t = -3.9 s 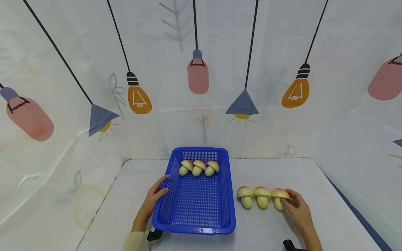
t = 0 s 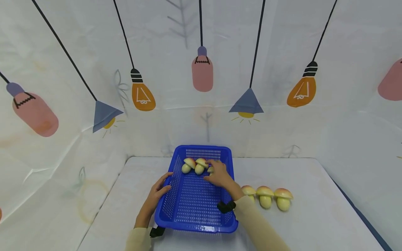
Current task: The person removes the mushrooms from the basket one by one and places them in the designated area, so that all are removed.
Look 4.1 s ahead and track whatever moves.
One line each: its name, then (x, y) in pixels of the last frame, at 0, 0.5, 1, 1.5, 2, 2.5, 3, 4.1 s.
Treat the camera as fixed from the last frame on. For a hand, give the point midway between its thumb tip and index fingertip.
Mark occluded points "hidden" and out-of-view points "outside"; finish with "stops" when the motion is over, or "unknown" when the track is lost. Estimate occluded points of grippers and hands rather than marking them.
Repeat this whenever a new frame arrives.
toy mushroom with reddish cap: (211, 169) (209, 179) (209, 182) (207, 184) (206, 184) (204, 182) (208, 179) (251, 182)
right hand: (205, 172) (205, 178) (207, 180) (204, 186) (203, 185) (200, 182) (206, 177) (253, 181)

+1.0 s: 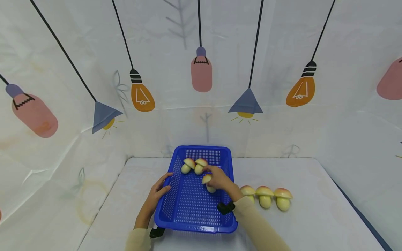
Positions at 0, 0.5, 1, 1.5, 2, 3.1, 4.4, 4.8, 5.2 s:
toy mushroom with reddish cap: (209, 182) (206, 184) (206, 184) (204, 182) (208, 179) (251, 182) (279, 189) (291, 186) (296, 185)
right hand: (207, 180) (204, 186) (203, 185) (200, 182) (205, 178) (252, 181) (285, 188) (297, 185) (303, 185)

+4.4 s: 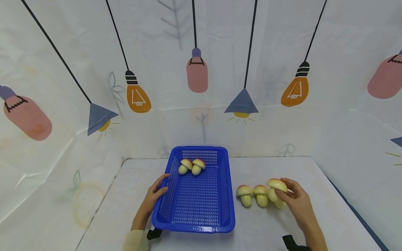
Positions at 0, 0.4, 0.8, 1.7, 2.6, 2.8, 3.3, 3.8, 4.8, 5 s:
toy mushroom with reddish cap: (276, 188) (287, 185) (292, 184) (304, 191) (300, 199) stops
right hand: (281, 187) (293, 183) (299, 183) (311, 191) (304, 196) (304, 197) (303, 195) (304, 195) (302, 181) (287, 172)

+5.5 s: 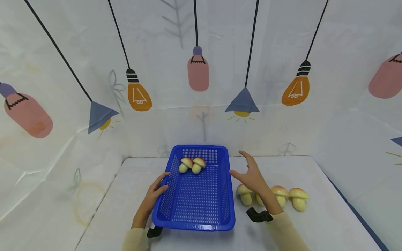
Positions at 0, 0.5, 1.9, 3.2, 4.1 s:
toy mushroom with reddish cap: (198, 165) (198, 165) (194, 168) (181, 183) (180, 183)
right hand: (236, 162) (209, 161) (197, 168) (182, 183) (178, 182)

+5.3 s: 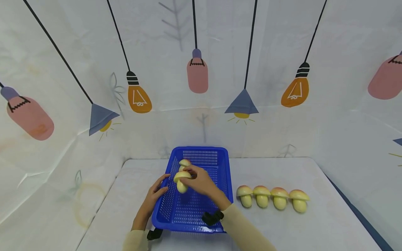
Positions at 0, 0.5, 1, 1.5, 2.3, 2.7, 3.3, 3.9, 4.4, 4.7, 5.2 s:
toy mushroom with reddish cap: (182, 180) (192, 178) (201, 176) (213, 174) (238, 171) (246, 172) (267, 179) (294, 186) (312, 190) (320, 193) (323, 200)
right hand: (181, 176) (193, 175) (204, 173) (217, 171) (244, 168) (252, 170) (275, 178) (303, 185) (321, 190) (329, 192) (330, 197)

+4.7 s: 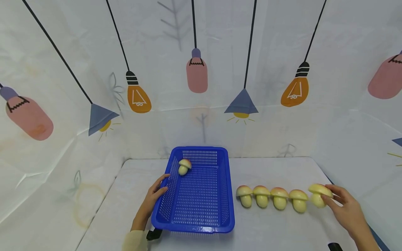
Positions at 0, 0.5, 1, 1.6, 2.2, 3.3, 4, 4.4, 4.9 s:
toy mushroom with reddish cap: (320, 193) (322, 200) (320, 201) stops
right hand: (329, 192) (329, 197) (327, 199) (326, 198) (325, 198) (298, 177) (244, 170) (220, 168) (202, 166)

